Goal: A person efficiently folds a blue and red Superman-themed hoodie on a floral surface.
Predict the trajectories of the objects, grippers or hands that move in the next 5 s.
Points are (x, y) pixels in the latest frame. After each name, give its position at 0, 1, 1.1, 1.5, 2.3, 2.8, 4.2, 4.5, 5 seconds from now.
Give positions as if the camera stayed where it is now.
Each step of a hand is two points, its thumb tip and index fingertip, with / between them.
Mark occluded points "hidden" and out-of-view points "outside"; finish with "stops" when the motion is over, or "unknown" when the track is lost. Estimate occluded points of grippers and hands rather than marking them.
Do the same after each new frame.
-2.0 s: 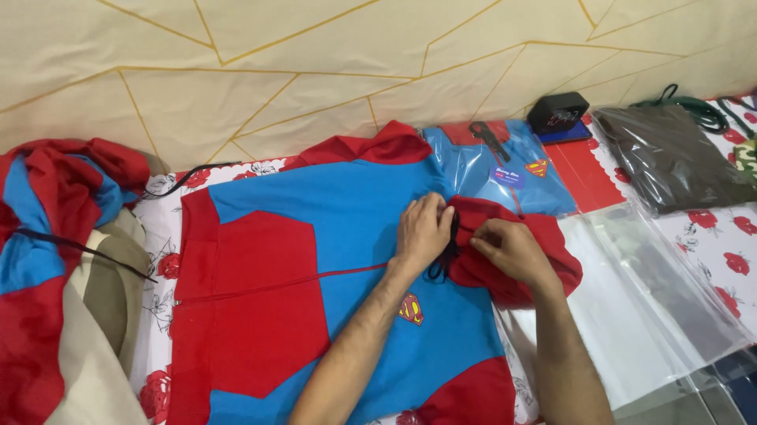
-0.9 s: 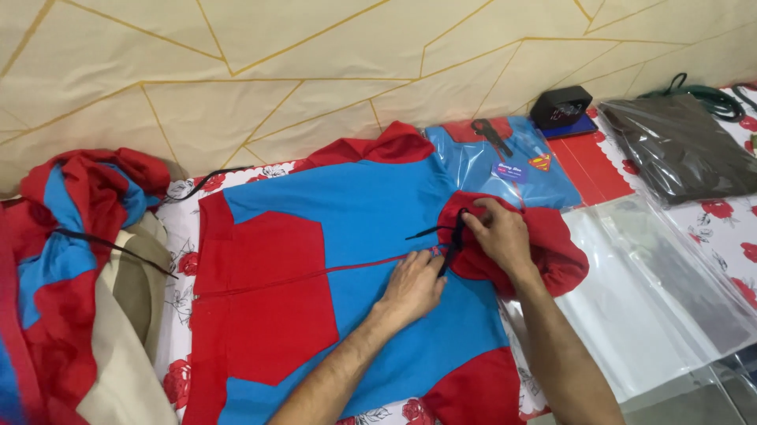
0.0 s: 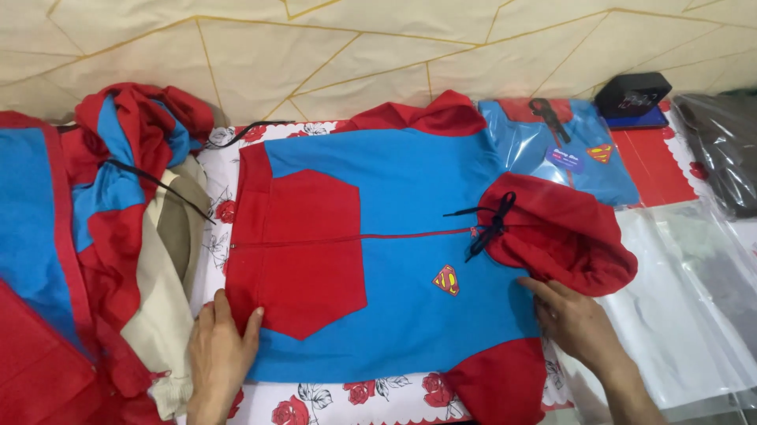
blue and red Superman hoodie: (390, 246) (408, 267) (409, 263) (413, 207) (432, 240) (411, 234) (396, 248) (404, 227) (399, 233)
left hand: (258, 310)/(220, 291) (176, 276)/(171, 258) (173, 243)/(165, 243) (149, 192)/(150, 203) (52, 183)/(60, 181) (195, 167)/(199, 162) (290, 184)/(296, 175) (303, 125)/(303, 118) (269, 243)/(244, 221)
right hand: (539, 306)/(521, 277) (639, 275)/(621, 244) (597, 243)/(624, 217) (635, 153)/(642, 152) outside/(734, 189) (622, 130)/(623, 123) (520, 218)/(510, 202) (477, 110)/(480, 89) (515, 280)/(517, 275)

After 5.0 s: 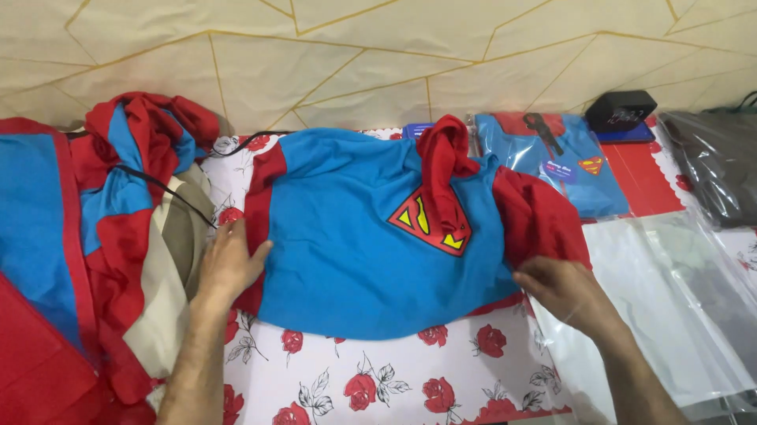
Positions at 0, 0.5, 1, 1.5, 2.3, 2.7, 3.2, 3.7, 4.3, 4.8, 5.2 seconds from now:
blue and red Superman hoodie: (396, 234) (397, 234) (387, 207) (396, 216) (391, 209) (389, 243) (388, 260) (390, 264) (382, 263) (381, 249) (382, 255)
left hand: (269, 244)/(245, 222) (264, 294)/(256, 266) (235, 229)/(188, 172) (273, 241)/(250, 195) (249, 220)/(246, 194) (245, 300)/(256, 289) (254, 264)/(249, 248) (286, 175)/(287, 166) (290, 172)/(294, 135) (294, 146)/(295, 145) (284, 157)/(283, 149)
right hand: (507, 277)/(510, 274) (503, 294)/(507, 288) (534, 194)/(544, 189) (467, 273)/(473, 275) (560, 208)/(551, 186) (535, 394)/(519, 396) (495, 249)/(497, 237) (482, 200)/(497, 180) (458, 172)/(446, 128) (504, 94)/(505, 91) (454, 136)/(474, 140)

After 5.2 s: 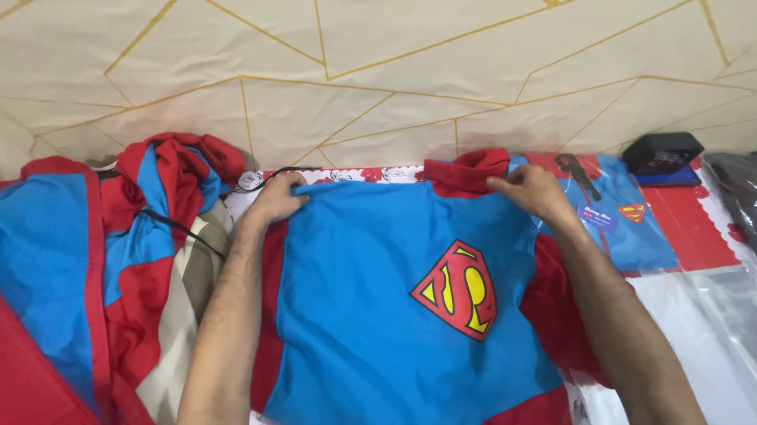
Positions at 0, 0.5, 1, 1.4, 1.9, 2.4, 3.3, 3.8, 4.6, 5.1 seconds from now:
blue and red Superman hoodie: (407, 301) (403, 296) (406, 300) (411, 290) (415, 295) (420, 300) (419, 308) (415, 318) (423, 317) (423, 321)
left hand: (309, 196)/(309, 187) (305, 184)/(294, 180) (303, 201)/(304, 190) (281, 186)/(283, 185) (286, 206)/(264, 203) (286, 268)/(273, 254) (283, 353)/(276, 355) (271, 397)/(240, 373) outside outside/(412, 392)
right hand: (486, 179)/(506, 183) (509, 195)/(513, 176) (493, 188)/(504, 189) (519, 191)/(515, 179) (509, 205)/(542, 184) (545, 246)/(549, 240) (648, 317)/(639, 302) (585, 336)/(605, 344) (558, 375)/(584, 331) outside/(430, 381)

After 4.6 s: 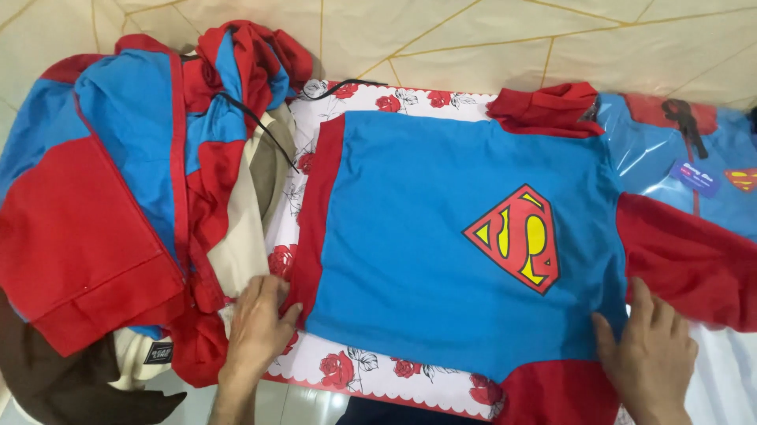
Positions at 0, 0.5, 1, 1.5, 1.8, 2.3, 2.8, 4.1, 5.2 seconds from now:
left hand: (296, 309)/(284, 297) (447, 358)/(445, 299) (361, 292)/(318, 248) (435, 328)/(425, 282) (390, 295)/(351, 248) (409, 297)/(397, 258) (425, 306)/(402, 245) (383, 280)/(358, 239) (393, 285)/(368, 241)
right hand: (595, 319)/(638, 282) (445, 360)/(462, 297) (489, 336)/(510, 284) (434, 340)/(437, 293) (469, 319)/(486, 270) (459, 309)/(480, 263) (468, 280)/(481, 237) (377, 246)/(382, 233) (385, 152)/(392, 132)

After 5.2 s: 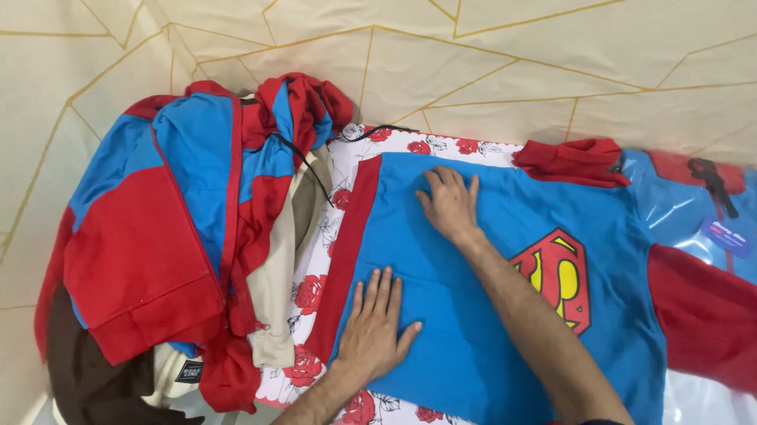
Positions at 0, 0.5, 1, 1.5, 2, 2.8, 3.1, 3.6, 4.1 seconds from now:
left hand: (422, 322)/(399, 277) (421, 324)/(402, 279) (425, 253)/(424, 224) (445, 205)/(438, 180) (436, 218)/(428, 193) (455, 186)/(439, 164) (449, 184)/(437, 161) (482, 217)/(474, 191) (453, 196)/(444, 174)
right hand: (418, 193)/(425, 174) (387, 150)/(390, 141) (416, 184)/(427, 162) (503, 176)/(507, 164) (523, 176)/(514, 165) (547, 195)/(559, 178) (559, 194)/(578, 175) (529, 226)/(537, 206) (584, 213)/(594, 197)

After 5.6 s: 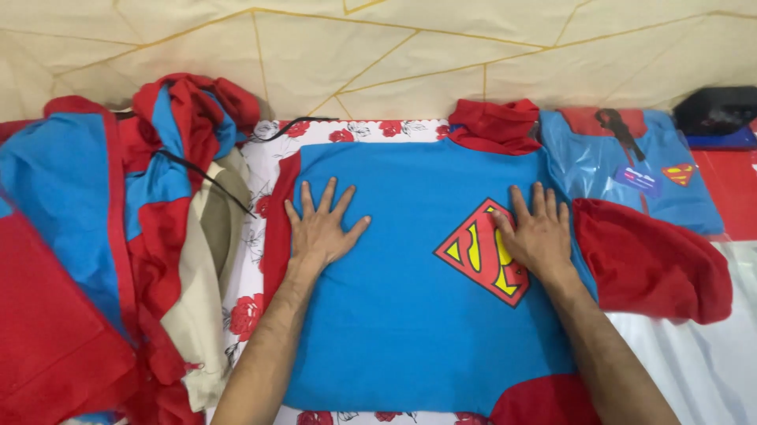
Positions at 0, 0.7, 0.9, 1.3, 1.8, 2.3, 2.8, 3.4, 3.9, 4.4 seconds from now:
left hand: (367, 219)/(352, 189) (314, 162)/(308, 157) (310, 149)/(303, 142) (303, 173)/(294, 163) (300, 190)/(291, 180) (298, 169)/(278, 136) (294, 244)/(261, 206) (281, 369)/(264, 364) (391, 302)/(384, 269) (400, 323)/(380, 272)
right hand: (495, 213)/(514, 189) (449, 217)/(461, 192) (450, 217)/(461, 193) (449, 217)/(460, 194) (448, 217)/(460, 194) (447, 218)/(460, 195) (448, 219)/(460, 195) (450, 222)/(463, 196) (394, 292)/(401, 256) (489, 319)/(494, 279)

